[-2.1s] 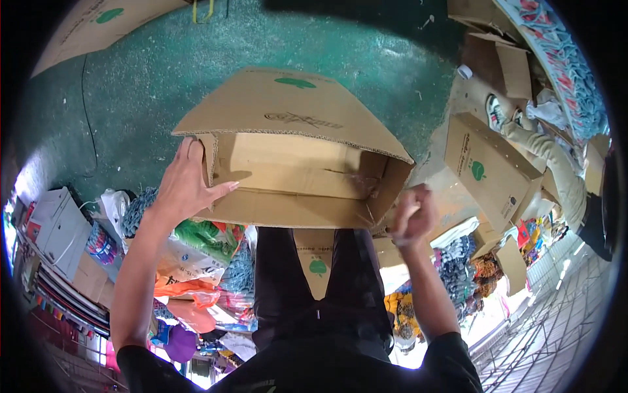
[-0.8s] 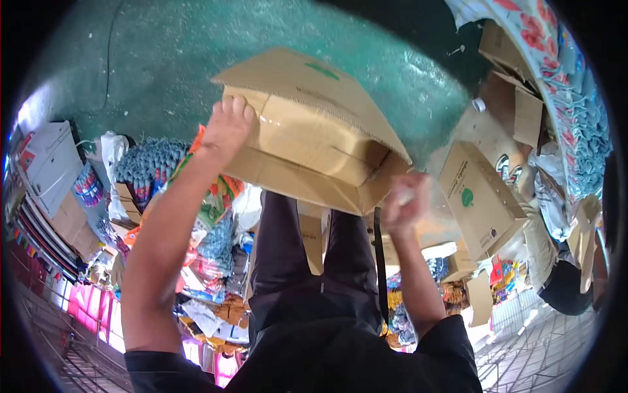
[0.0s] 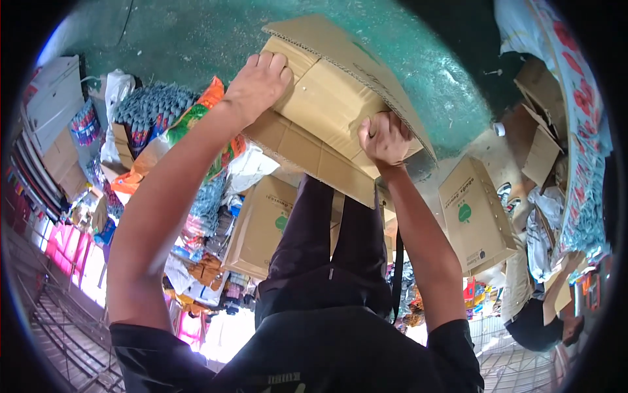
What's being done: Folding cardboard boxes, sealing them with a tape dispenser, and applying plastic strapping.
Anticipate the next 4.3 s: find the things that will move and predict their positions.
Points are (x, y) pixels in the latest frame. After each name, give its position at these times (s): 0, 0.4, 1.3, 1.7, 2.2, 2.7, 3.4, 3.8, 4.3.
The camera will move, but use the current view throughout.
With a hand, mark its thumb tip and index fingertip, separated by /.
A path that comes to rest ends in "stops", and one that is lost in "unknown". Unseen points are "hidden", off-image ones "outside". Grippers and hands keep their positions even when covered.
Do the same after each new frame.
brown cardboard box with green apple logo: (334, 110) (334, 104) (332, 107) (332, 112) (329, 112) (323, 108) (323, 103) (325, 92) (324, 94)
left hand: (271, 86)/(277, 78) (274, 76)/(280, 69) (274, 84)/(279, 77) (270, 87)/(277, 79) (270, 81)/(273, 74) (281, 84)/(280, 50) (268, 112)/(272, 96) (314, 101)/(280, 110) (316, 100)/(285, 111)
right hand: (368, 122)/(375, 125) (369, 121)/(375, 120) (360, 110)/(365, 108) (359, 111)/(361, 106) (315, 102)/(299, 70) (320, 102)/(306, 69) (325, 97)/(307, 66) (341, 86)/(322, 73) (347, 76)/(369, 51)

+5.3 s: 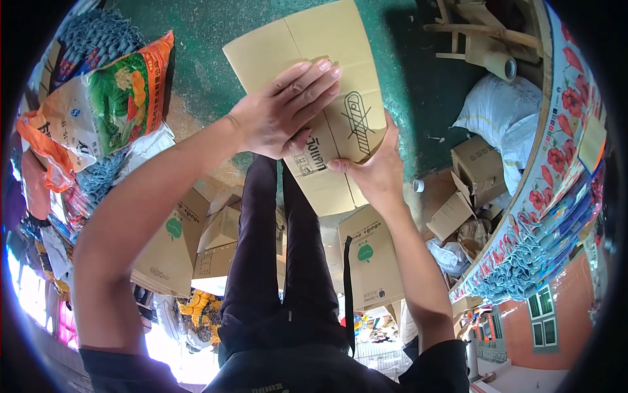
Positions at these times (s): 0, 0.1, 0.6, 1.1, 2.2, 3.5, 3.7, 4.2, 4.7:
brown cardboard box with green apple logo: (314, 103) (317, 105) (323, 111) (309, 106) (318, 104) (333, 105) (324, 102) (324, 84) (310, 76)
blue and orange tape dispenser: (593, 143) (593, 143) (593, 143) (593, 143) (593, 143) (579, 138) (576, 137) (505, 70) outside
left hand: (309, 131)/(333, 87) (309, 134)/(335, 92) (305, 137)/(337, 97) (299, 132)/(329, 95) (307, 128)/(341, 96) (295, 127)/(319, 95) (293, 129)/(317, 97) (324, 145)/(351, 105) (338, 147)/(371, 104)
right hand: (333, 167)/(385, 114) (333, 168)/(386, 117) (391, 129)/(409, 99) (329, 179)/(384, 133) (387, 15)/(406, 6) (589, 156)/(581, 158) (582, 151)/(576, 136) unknown

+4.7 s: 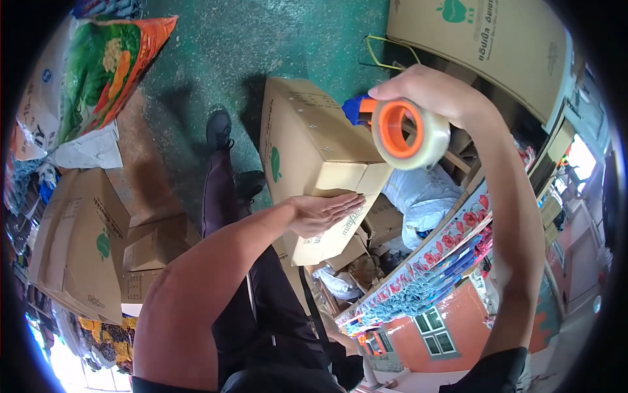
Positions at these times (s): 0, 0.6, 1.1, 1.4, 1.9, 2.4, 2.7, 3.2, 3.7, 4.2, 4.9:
brown cardboard box with green apple logo: (319, 165) (321, 166) (312, 172) (300, 169) (300, 169) (294, 173) (322, 210) (320, 201) (326, 214) (326, 243) (327, 231)
blue and orange tape dispenser: (402, 128) (365, 226) (360, 229) (355, 227) (352, 215) (330, 275) (308, 262) (343, 272) (269, 256) (234, 257) (295, 261)
left hand: (326, 226)/(359, 207) (318, 224)/(343, 210) (299, 246)/(317, 236) (291, 253)/(303, 242) (288, 249)/(297, 241) (264, 274)/(274, 270) (293, 248)/(313, 239) (287, 242)/(312, 226) (294, 240)/(322, 227) (323, 246)/(334, 242) (326, 238)/(325, 234)
right hand: (380, 98)/(385, 109) (366, 218)/(386, 187) (345, 227)/(367, 199) (337, 223)/(357, 198) (332, 227)/(347, 211) (306, 278)/(323, 257) (287, 257)/(306, 242) (334, 264)/(341, 255) (258, 252)/(269, 250) (229, 262)/(227, 259) (285, 268)/(293, 253)

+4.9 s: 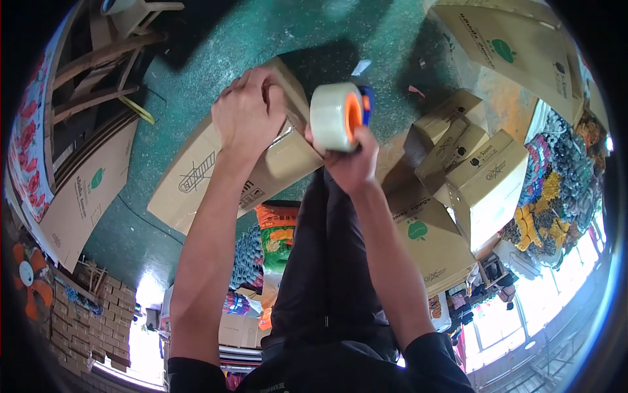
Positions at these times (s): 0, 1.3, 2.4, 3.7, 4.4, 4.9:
brown cardboard box with green apple logo: (235, 152) (237, 164) (251, 142) (270, 133) (266, 135) (267, 152)
blue and orange tape dispenser: (341, 116) (335, 185) (337, 102) (353, 143) (320, 150) (244, 221)
left hand: (270, 84)/(272, 74) (227, 136)/(212, 118) (254, 81)/(256, 69) (250, 79)/(249, 69) (261, 78)/(264, 80) (282, 84)/(273, 80)
right hand: (357, 133)/(336, 108) (331, 200)/(347, 169) (345, 111)/(318, 98) (358, 149)/(330, 133) (327, 159)/(308, 143) (252, 223)/(220, 220)

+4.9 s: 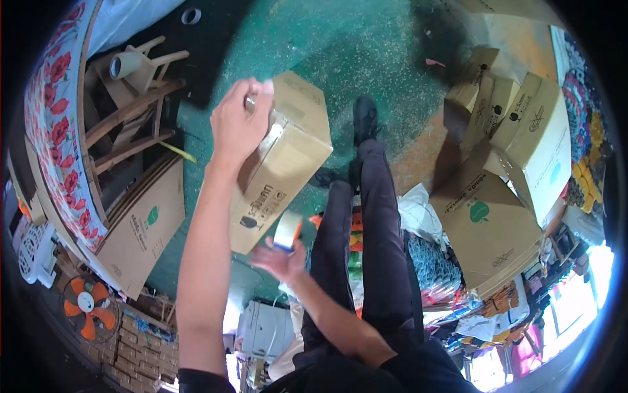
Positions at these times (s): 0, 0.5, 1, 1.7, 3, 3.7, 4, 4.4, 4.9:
brown cardboard box with green apple logo: (275, 157) (260, 156) (282, 180) (261, 179) (272, 175) (272, 173) (269, 165) (276, 161) (257, 165)
blue and orange tape dispenser: (287, 232) (328, 210) (224, 90) (192, 151) (375, 142) (314, 91) (325, 90) (354, 149) (414, 163)
left hand: (265, 89)/(259, 89) (196, 113)/(194, 111) (255, 259)/(268, 257) (295, 173)/(257, 162) (254, 121)/(246, 111) (241, 120)/(238, 107) (240, 115)/(242, 109) (242, 110)/(246, 113) (236, 115)/(226, 107)
right hand: (296, 232)/(263, 234) (346, 224)/(322, 231) (244, 102)/(247, 99) (254, 148)/(217, 98) (383, 151)/(378, 138) (328, 97)/(307, 99) (331, 104)/(314, 106) (364, 159)/(341, 148) (421, 170)/(397, 173)

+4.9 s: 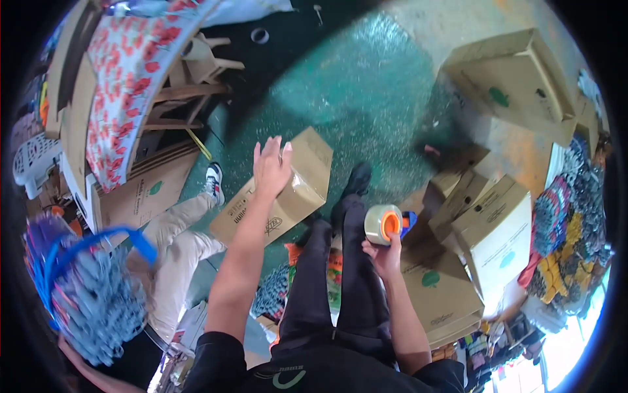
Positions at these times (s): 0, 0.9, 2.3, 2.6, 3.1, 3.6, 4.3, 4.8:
brown cardboard box with green apple logo: (277, 187) (273, 199) (273, 199) (273, 199) (280, 195) (314, 177) (367, 165) (307, 236)
blue and orange tape dispenser: (387, 224) (396, 259) (104, 162) (101, 152) stops
left hand: (283, 148)/(278, 138) (275, 262)/(281, 261) (255, 279)/(258, 276) (239, 267)/(241, 264) (252, 231)/(261, 228) (274, 229)/(283, 242) (279, 173)/(290, 173) (225, 282)/(233, 280)
right hand: (390, 230)/(373, 228) (397, 248)/(402, 240) (118, 150)/(120, 137) (117, 145)/(123, 128) (299, 179)/(311, 158) (384, 137)/(386, 133) (449, 98)/(442, 104) (362, 156)/(373, 156)

